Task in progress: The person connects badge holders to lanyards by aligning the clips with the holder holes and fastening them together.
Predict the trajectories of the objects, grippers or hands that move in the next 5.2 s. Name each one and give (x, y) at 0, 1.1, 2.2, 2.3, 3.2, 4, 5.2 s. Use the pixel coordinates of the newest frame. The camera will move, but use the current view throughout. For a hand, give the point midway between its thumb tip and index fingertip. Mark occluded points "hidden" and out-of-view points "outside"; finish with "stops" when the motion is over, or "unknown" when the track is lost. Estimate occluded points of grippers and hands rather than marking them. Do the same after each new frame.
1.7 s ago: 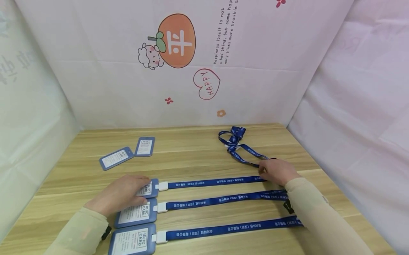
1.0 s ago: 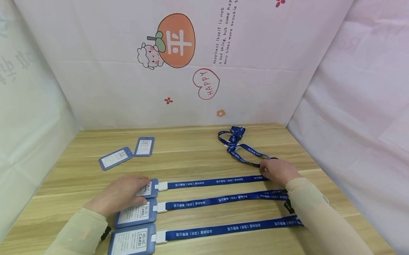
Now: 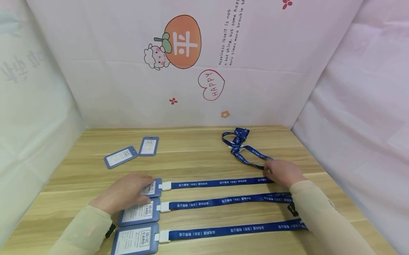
blue lanyard with white clip: (254, 156) (254, 156) (239, 155) (239, 155) (270, 159) (270, 159) (274, 159)
right hand: (270, 174) (252, 153) (244, 153) (245, 154) (246, 149) (242, 152) (249, 150)

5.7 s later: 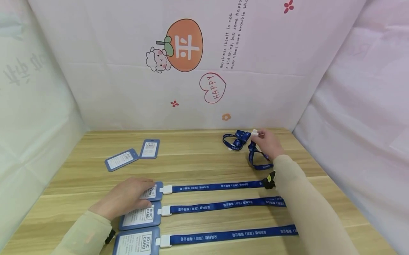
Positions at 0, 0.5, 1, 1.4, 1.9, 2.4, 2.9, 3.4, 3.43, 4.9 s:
blue lanyard with white clip: (259, 160) (262, 153) (267, 148) (270, 150) (267, 156) (260, 159) (252, 167) (248, 170) (248, 170) (247, 180)
right hand: (258, 134) (267, 120) (274, 109) (273, 104) (261, 110) (249, 121) (242, 134) (234, 143) (234, 143) (229, 155)

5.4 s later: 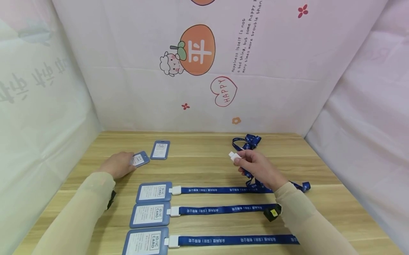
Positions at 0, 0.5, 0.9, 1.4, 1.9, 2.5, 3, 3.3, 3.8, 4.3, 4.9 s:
blue lanyard with white clip: (256, 184) (257, 185) (256, 185) (256, 185) (256, 185) (257, 185) (256, 185) (256, 185) (286, 184) (284, 185) (281, 185)
blue badge holder with white ID card: (135, 160) (134, 161) (134, 161) (134, 162) (134, 163) (143, 160) (161, 165) (169, 168) (181, 174) (186, 176) (190, 178)
left hand: (138, 160) (137, 163) (137, 164) (136, 161) (137, 162) (150, 159) (168, 164) (177, 168) (190, 173) (194, 176) (198, 178)
right hand: (239, 159) (239, 160) (238, 161) (238, 162) (239, 163) (240, 160) (238, 159) (237, 157) (233, 160) (229, 163) (223, 172)

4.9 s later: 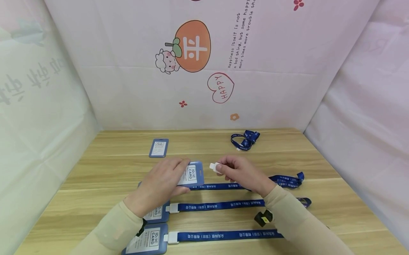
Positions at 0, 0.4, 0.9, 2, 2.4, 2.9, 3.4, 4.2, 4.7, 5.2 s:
blue badge holder with white ID card: (186, 175) (187, 176) (188, 176) (188, 176) (188, 176) (188, 177) (189, 177) (190, 178) (191, 179) (191, 181)
left hand: (195, 175) (197, 176) (198, 175) (198, 177) (198, 176) (198, 177) (199, 178) (200, 179) (200, 179) (201, 182)
right hand: (220, 168) (218, 171) (217, 173) (214, 176) (214, 175) (214, 176) (214, 177) (214, 178) (215, 179) (215, 183)

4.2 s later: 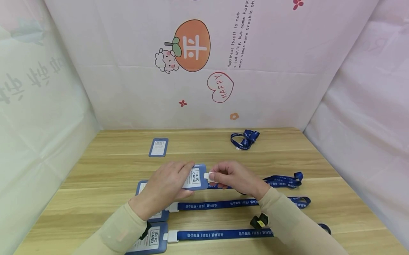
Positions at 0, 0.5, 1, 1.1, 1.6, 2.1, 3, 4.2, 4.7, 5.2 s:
blue lanyard with white clip: (272, 180) (273, 180) (273, 180) (274, 180) (274, 180) (275, 180) (281, 179) (233, 170) (238, 169) (242, 167)
blue badge holder with white ID card: (189, 177) (190, 179) (191, 181) (191, 181) (190, 181) (190, 179) (184, 176) (171, 171) (166, 169) (166, 169)
left hand: (199, 178) (199, 178) (200, 181) (200, 182) (199, 183) (200, 180) (193, 176) (179, 171) (173, 169) (174, 169)
right hand: (214, 177) (214, 178) (214, 182) (214, 183) (214, 183) (214, 180) (224, 179) (240, 176) (246, 173) (256, 168)

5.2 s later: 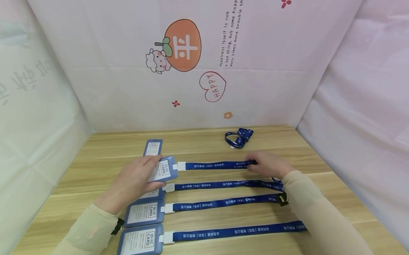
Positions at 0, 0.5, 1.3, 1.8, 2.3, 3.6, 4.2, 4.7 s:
blue lanyard with white clip: (236, 165) (234, 164) (230, 162) (226, 166) (224, 163) (226, 165) stops
blue badge holder with white ID card: (160, 170) (155, 169) (150, 168) (147, 168) (143, 169) (147, 172) stops
left hand: (167, 170) (163, 169) (156, 168) (152, 168) (150, 168) (155, 172) (157, 170) (158, 171)
right hand: (250, 166) (260, 166) (268, 166) (273, 164) (281, 160) (289, 161) (286, 162) (284, 162)

